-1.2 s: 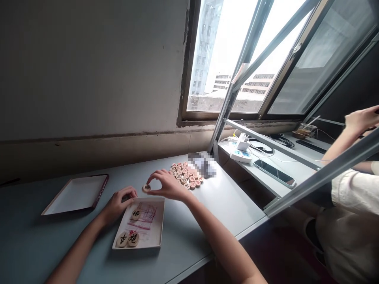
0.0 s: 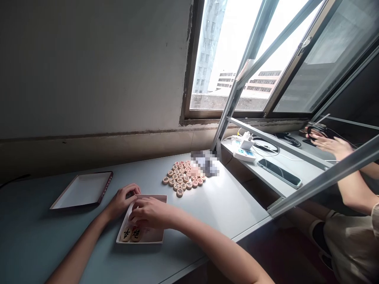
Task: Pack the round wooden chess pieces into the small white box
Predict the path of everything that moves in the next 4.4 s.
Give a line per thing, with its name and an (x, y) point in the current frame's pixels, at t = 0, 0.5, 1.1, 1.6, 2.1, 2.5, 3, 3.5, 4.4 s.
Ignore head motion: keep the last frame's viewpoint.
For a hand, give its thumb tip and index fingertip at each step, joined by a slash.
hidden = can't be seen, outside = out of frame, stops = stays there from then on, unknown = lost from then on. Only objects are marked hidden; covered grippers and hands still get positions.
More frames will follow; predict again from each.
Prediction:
round wooden chess piece: (136, 213) (145, 198) (158, 177) stops
round wooden chess piece: (136, 234) (136, 234) (136, 234) (136, 234) (136, 234) (136, 234) (137, 234) (161, 196) hidden
right hand: (135, 224)/(131, 220) (154, 184)/(149, 181) (168, 168)/(164, 165) (206, 142)/(202, 148) (203, 142)/(200, 148) (188, 143)/(186, 145) (132, 236)/(127, 237) (155, 202)/(153, 198) (127, 233)/(118, 231)

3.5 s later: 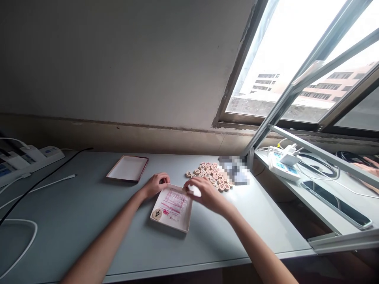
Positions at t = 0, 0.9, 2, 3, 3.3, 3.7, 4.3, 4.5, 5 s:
small white box: (172, 208) (173, 207) (172, 208) (167, 196) (167, 196) (167, 196) (169, 196) (168, 198) (170, 201)
folded red-printed chessboard sheet: (174, 205) (174, 205) (174, 205) (199, 214) (197, 215) (180, 187) (168, 198) (166, 199) (171, 208)
left hand: (168, 184)/(167, 186) (166, 184)/(168, 185) (167, 182)/(167, 185) (160, 172)/(164, 171) (162, 171)/(165, 174) (163, 169)/(166, 174) (170, 187)/(172, 177) stops
right hand: (186, 194)/(184, 190) (160, 213)/(154, 209) (181, 193)/(176, 185) (211, 217)/(205, 208) (203, 215)/(198, 204) (184, 190)/(182, 182) (176, 194)/(174, 189) (175, 191)/(174, 188) (192, 181)/(193, 178)

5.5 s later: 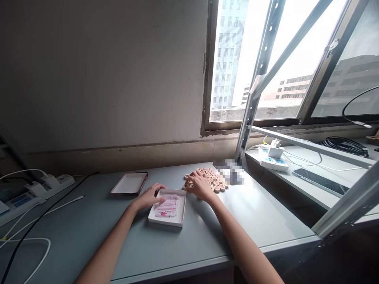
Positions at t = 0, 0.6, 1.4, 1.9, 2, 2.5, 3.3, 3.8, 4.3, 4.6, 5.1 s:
small white box: (168, 208) (172, 218) (171, 216) (170, 216) (169, 216) (170, 215) (167, 212) stops
round wooden chess piece: (187, 177) (187, 177) (181, 186) (172, 197) (171, 197) (168, 200) (160, 193) stops
round wooden chess piece: (189, 185) (173, 197) (168, 198) (165, 199) (165, 199) hidden hidden hidden hidden hidden hidden
round wooden chess piece: hidden hidden hidden hidden hidden (193, 183) (174, 198) (172, 195) (173, 192) (171, 193) (168, 191)
round wooden chess piece: hidden hidden hidden hidden hidden hidden (187, 182) (179, 180) (177, 187) (176, 191) (176, 192)
left hand: (165, 199)/(167, 191) (169, 197)/(173, 192) (171, 196)/(171, 196) (170, 191)/(172, 191) (170, 189)/(172, 186) (173, 198)/(173, 196) (171, 193)/(173, 191) (175, 196)/(175, 194) (175, 195)/(174, 193) stops
right hand: (187, 187)/(188, 183) (171, 199)/(172, 194) (181, 187)/(183, 183) (173, 199)/(172, 196) (173, 199)/(171, 193) (190, 185)/(191, 185) (186, 183)/(182, 181) (183, 186)/(182, 183) (183, 195)/(180, 191) (180, 197)/(181, 194) (179, 193)/(180, 189)

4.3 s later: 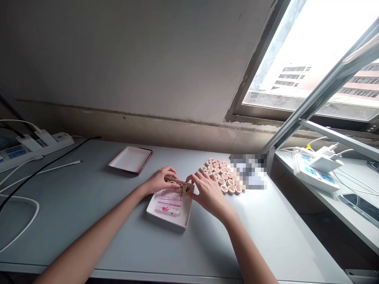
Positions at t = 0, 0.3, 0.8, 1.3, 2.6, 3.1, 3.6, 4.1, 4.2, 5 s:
small white box: (171, 204) (171, 204) (170, 203) (171, 202) (177, 192) (177, 192) (175, 188) (176, 188) (176, 188) (173, 188)
round wooden chess piece: (180, 188) (178, 191) (172, 191) stops
round wooden chess piece: (187, 189) (186, 193) (186, 197) (180, 193) stops
left hand: (180, 187)/(179, 183) (179, 186)/(178, 184) (178, 184)/(176, 182) (168, 179)/(168, 179) (168, 174)/(170, 175) (168, 175)/(170, 175) (165, 171)/(167, 171) (163, 172)/(165, 172) stops
right hand: (190, 190)/(188, 185) (186, 192)/(188, 188) (186, 188)/(188, 183) (199, 180)/(199, 174) (204, 175)/(207, 167) (206, 171)/(204, 172) (200, 226)/(199, 207) (193, 184)/(195, 177) (193, 188)/(195, 181) (191, 213)/(196, 194)

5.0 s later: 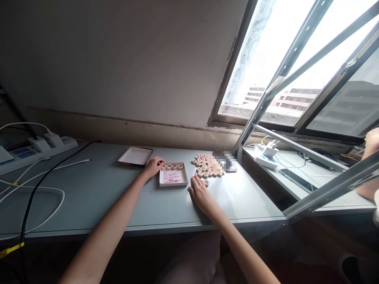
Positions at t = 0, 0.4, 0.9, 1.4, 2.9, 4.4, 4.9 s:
round wooden chess piece: (206, 183) (206, 183) (206, 183) (206, 183) (206, 174) hidden hidden
round wooden chess piece: hidden hidden hidden hidden hidden (208, 179) (181, 173)
left hand: (163, 163)/(165, 164) (163, 162)/(165, 164) (164, 161)/(166, 163) (168, 162)/(168, 165) (170, 171)/(169, 166) (175, 170)/(177, 165) (176, 172)/(178, 166)

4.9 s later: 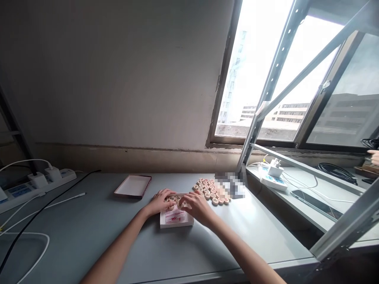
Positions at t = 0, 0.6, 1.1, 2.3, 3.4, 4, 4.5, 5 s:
round wooden chess piece: (181, 205) (178, 206) (178, 205) hidden hidden (172, 206) stops
round wooden chess piece: hidden hidden hidden hidden hidden (203, 210) (164, 212) (165, 215)
left hand: (176, 203)/(178, 195) (181, 203)/(178, 196) (179, 202)/(178, 196) (179, 203)/(178, 195) (177, 201)/(177, 196) (167, 194)/(169, 195) (168, 195)/(169, 195) (172, 203)/(173, 194)
right hand: (181, 207)/(182, 206) (201, 189)/(202, 193) unknown

